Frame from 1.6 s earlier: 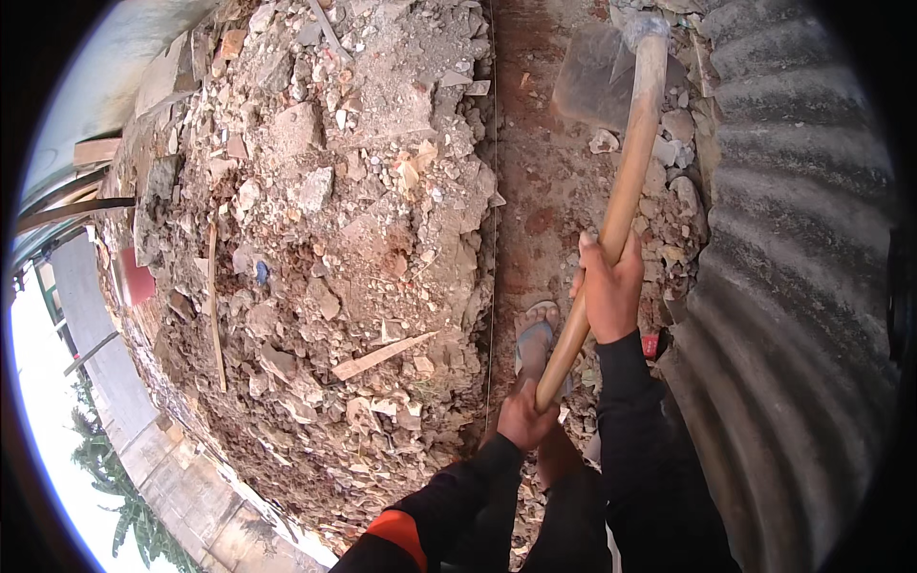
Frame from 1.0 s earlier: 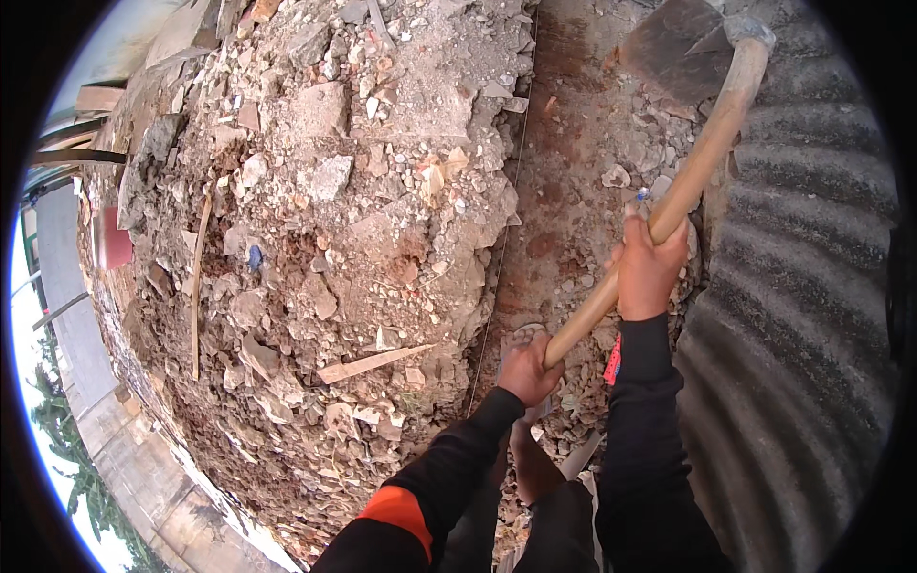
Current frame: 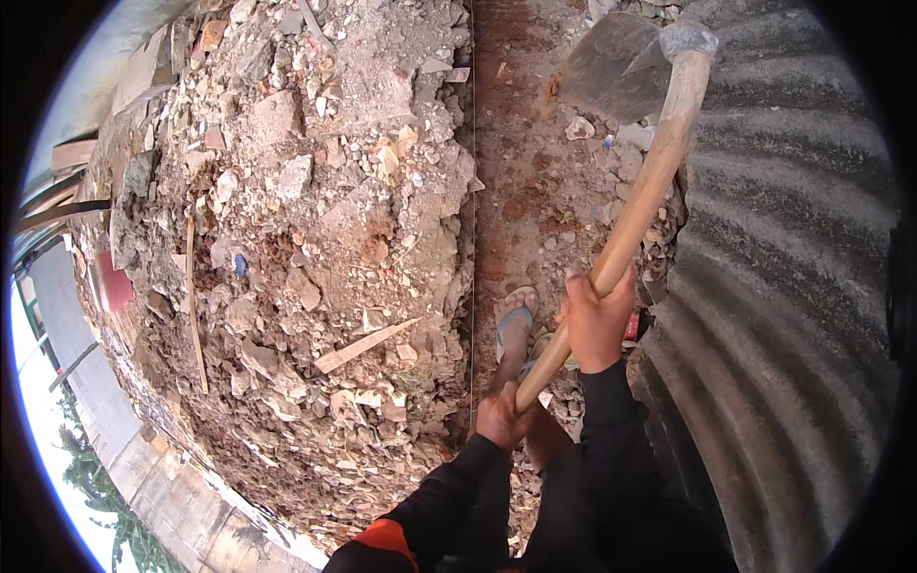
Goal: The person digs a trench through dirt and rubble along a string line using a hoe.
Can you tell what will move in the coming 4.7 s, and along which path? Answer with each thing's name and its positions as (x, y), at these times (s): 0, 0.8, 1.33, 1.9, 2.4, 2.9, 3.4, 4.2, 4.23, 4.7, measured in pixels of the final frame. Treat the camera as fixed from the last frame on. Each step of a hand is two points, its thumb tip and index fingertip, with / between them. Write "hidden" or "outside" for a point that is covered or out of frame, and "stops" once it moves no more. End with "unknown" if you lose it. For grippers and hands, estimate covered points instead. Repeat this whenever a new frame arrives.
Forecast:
hoe with wooden handle: (642, 205) (546, 224) (634, 180) (575, 132) (567, 75) (550, 56) (555, 78) (551, 83) (556, 88) (547, 94)
left hand: (535, 402)/(520, 390) (540, 393)/(526, 386) (564, 387)/(547, 380) (548, 306)/(532, 298) (557, 228)/(544, 224) (552, 195)/(541, 192) (555, 238)/(543, 234) (546, 239)/(536, 239) (547, 256)/(537, 253) (545, 252)/(535, 249)
right hand: (568, 275)/(588, 264) (520, 257)/(534, 249) (583, 260)/(604, 247) (543, 181)/(561, 167) (543, 101)/(553, 95) (530, 68)/(541, 64) (536, 111)/(544, 101) (533, 107)/(546, 103) (536, 123)/(548, 118) (527, 121)/(538, 117)

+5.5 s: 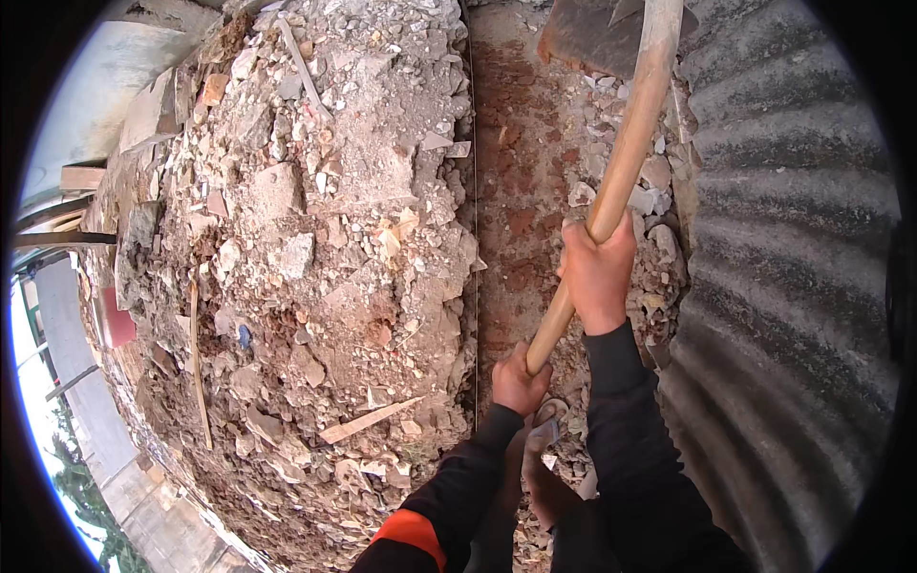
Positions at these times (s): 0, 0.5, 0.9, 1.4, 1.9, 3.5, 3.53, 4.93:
hoe with wooden handle: (628, 158) (607, 230) (556, 279) (576, 327) (579, 325) (631, 400) (641, 389) (610, 266)
left hand: (547, 361)/(534, 355) (552, 430)/(539, 425) (545, 476)/(530, 472) (541, 508)/(526, 506) (543, 500)/(528, 495) (542, 567)/(527, 567) (546, 556)/(531, 556) (533, 434)/(523, 424)
right hand: (569, 222)/(587, 217) (557, 311)/(573, 297) (528, 356)/(543, 344) (543, 391)/(558, 373) (551, 381)/(561, 370) (576, 467)/(592, 457) (588, 456)/(605, 447) (570, 320)/(588, 315)

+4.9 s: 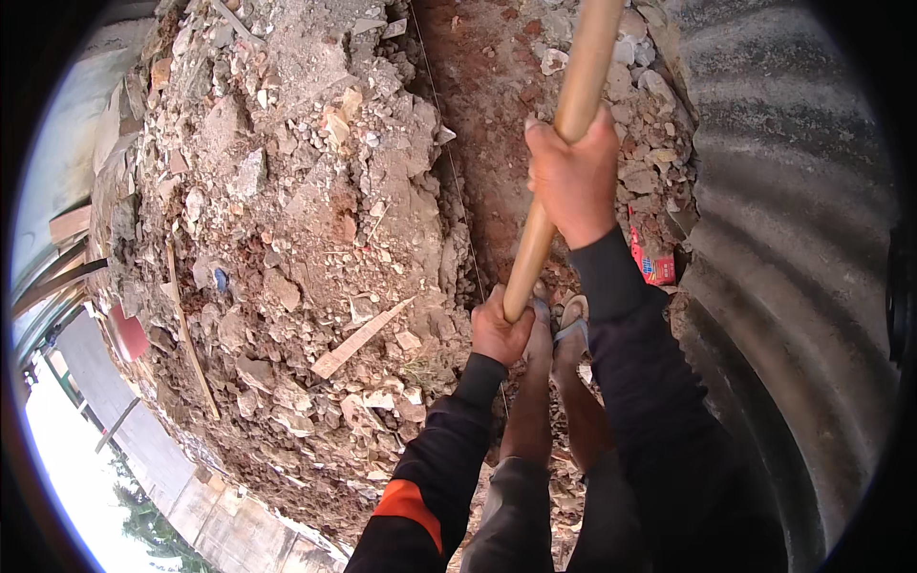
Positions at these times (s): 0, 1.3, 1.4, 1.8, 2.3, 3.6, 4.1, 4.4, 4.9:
hoe with wooden handle: (582, 93) (593, 242) (641, 191) (596, 271) (598, 281) (558, 164) (577, 193) (598, 269) (561, 270)
left hand: (543, 325)/(531, 314) (564, 470)/(548, 462) (556, 442)/(538, 434) (559, 472)/(544, 464) (562, 479)/(544, 473) (559, 380)/(544, 372) (543, 408)/(528, 403) (550, 481)/(533, 479) (553, 485)/(539, 478)
right hand: (543, 147)/(567, 143) (549, 297)/(567, 281) (570, 267)/(593, 253) (556, 325)/(569, 299) (558, 333)/(571, 311) (537, 203)/(554, 197) (545, 256)/(564, 243) (549, 353)/(563, 328) (541, 351)/(556, 328)

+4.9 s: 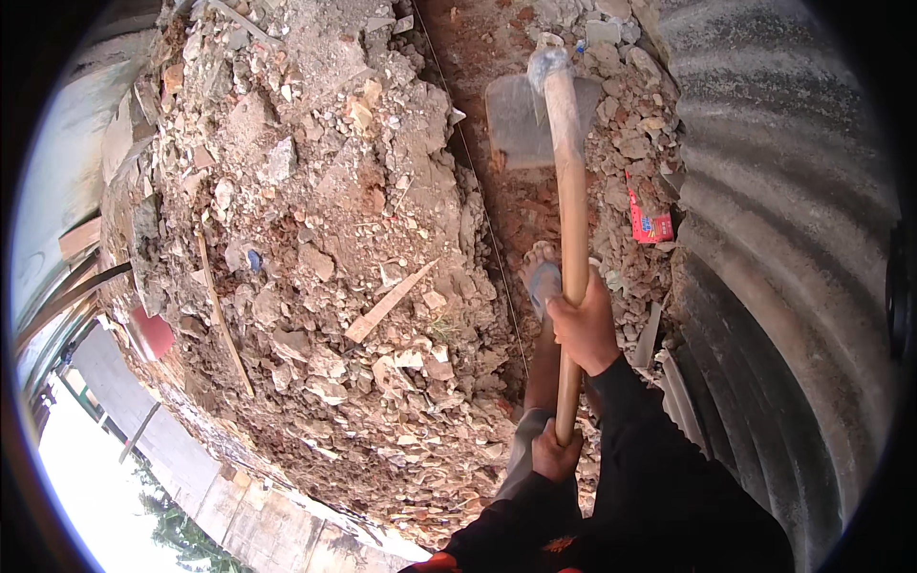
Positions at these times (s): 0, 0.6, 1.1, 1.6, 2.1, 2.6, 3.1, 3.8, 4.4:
hoe with wooden handle: (573, 222) (610, 173) (602, 171) (593, 223) (590, 276) (570, 309) (564, 289) (632, 319) (602, 248)
left hand: (580, 424)/(566, 419) (579, 387)/(565, 378) (587, 376)/(573, 365) (595, 420)/(583, 407) (589, 425)/(579, 413) (571, 445)/(561, 436) (565, 430)/(556, 420) (579, 450)/(568, 444) (572, 399)/(560, 393)
right hand: (561, 291)/(573, 270) (569, 221)/(589, 213) (577, 191)/(592, 189) (573, 241)/(584, 250) (569, 278)/(582, 281) (550, 317)/(565, 307) (552, 321)/(566, 302) (588, 367)/(605, 351) (566, 309)/(577, 300)

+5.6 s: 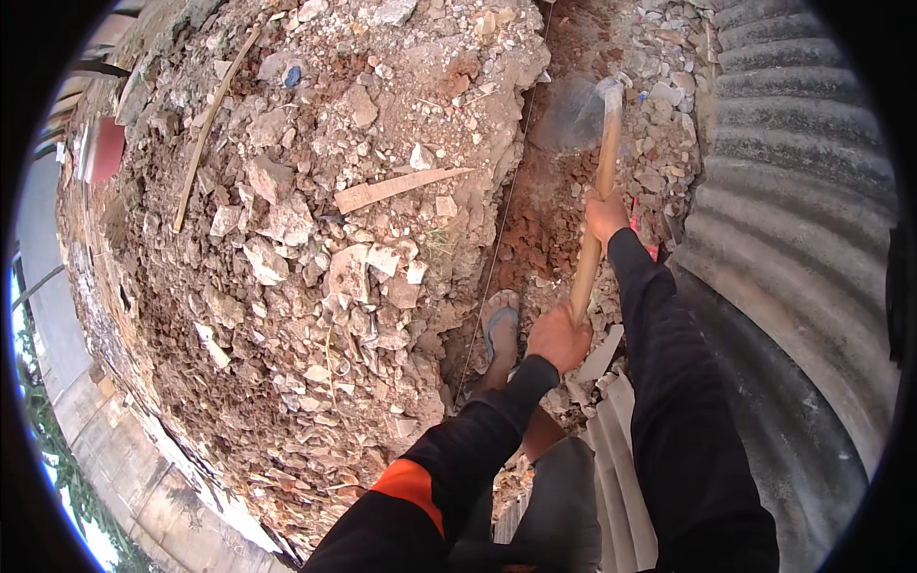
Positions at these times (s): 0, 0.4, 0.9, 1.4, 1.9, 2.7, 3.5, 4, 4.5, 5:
hoe with wooden handle: (603, 186) (559, 273) (550, 326) (559, 386) (376, 548) (547, 338) (565, 401) (529, 426) (491, 407) (497, 433)
left hand: (582, 323)/(567, 313) (566, 402)/(553, 395) (559, 447)/(545, 442) (554, 495)/(542, 488) outside (507, 426)/(497, 416) (509, 492)/(500, 481) (498, 520)/(488, 513) (483, 496)/(476, 490) (486, 509)/(478, 504)
right hand: (581, 188)/(598, 190) (549, 279)/(570, 268) (539, 338)/(560, 324) (539, 369)/(551, 361) (358, 570)/(364, 558) (532, 339)/(543, 338) (540, 429)/(540, 426) (510, 448)/(513, 447) (479, 408)/(490, 407) (483, 435)/(494, 432)

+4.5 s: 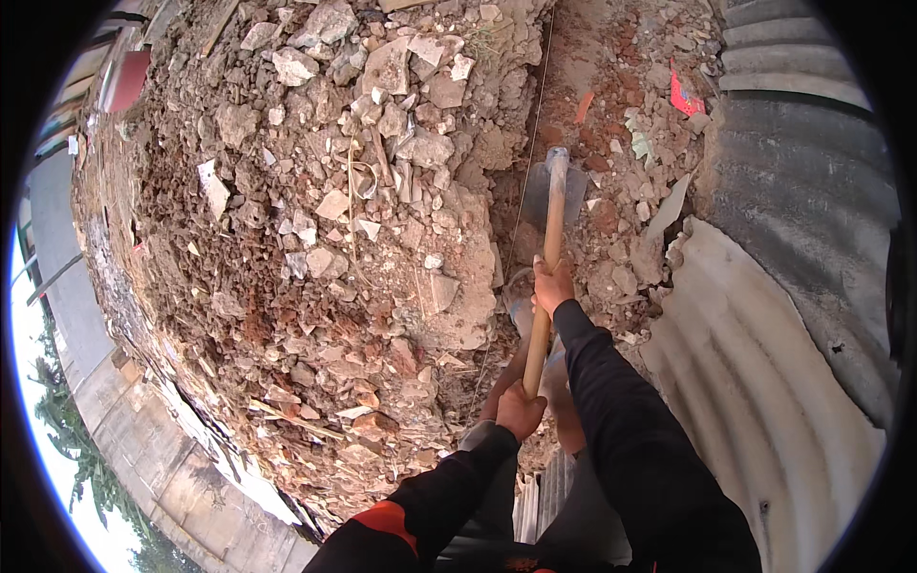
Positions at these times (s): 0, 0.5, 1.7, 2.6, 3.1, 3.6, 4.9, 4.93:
hoe with wooden handle: (552, 255) (561, 294) (640, 135) (602, 181) (610, 116) (585, 245) (564, 378) (554, 388)
left hand: (545, 394)/(534, 389) (545, 423)/(533, 419) (614, 280)/(601, 270) (602, 320)/(587, 310) (618, 237)/(603, 230) (588, 374)/(570, 367) (551, 486)/(536, 480) (550, 495)/(533, 487)
right hand: (537, 257)/(548, 264) (543, 297)/(555, 299) (617, 156)/(630, 149) (591, 203)/(619, 175) (598, 124)/(619, 110) (581, 269)/(602, 255) (546, 364)/(557, 352) (546, 372)/(555, 362)

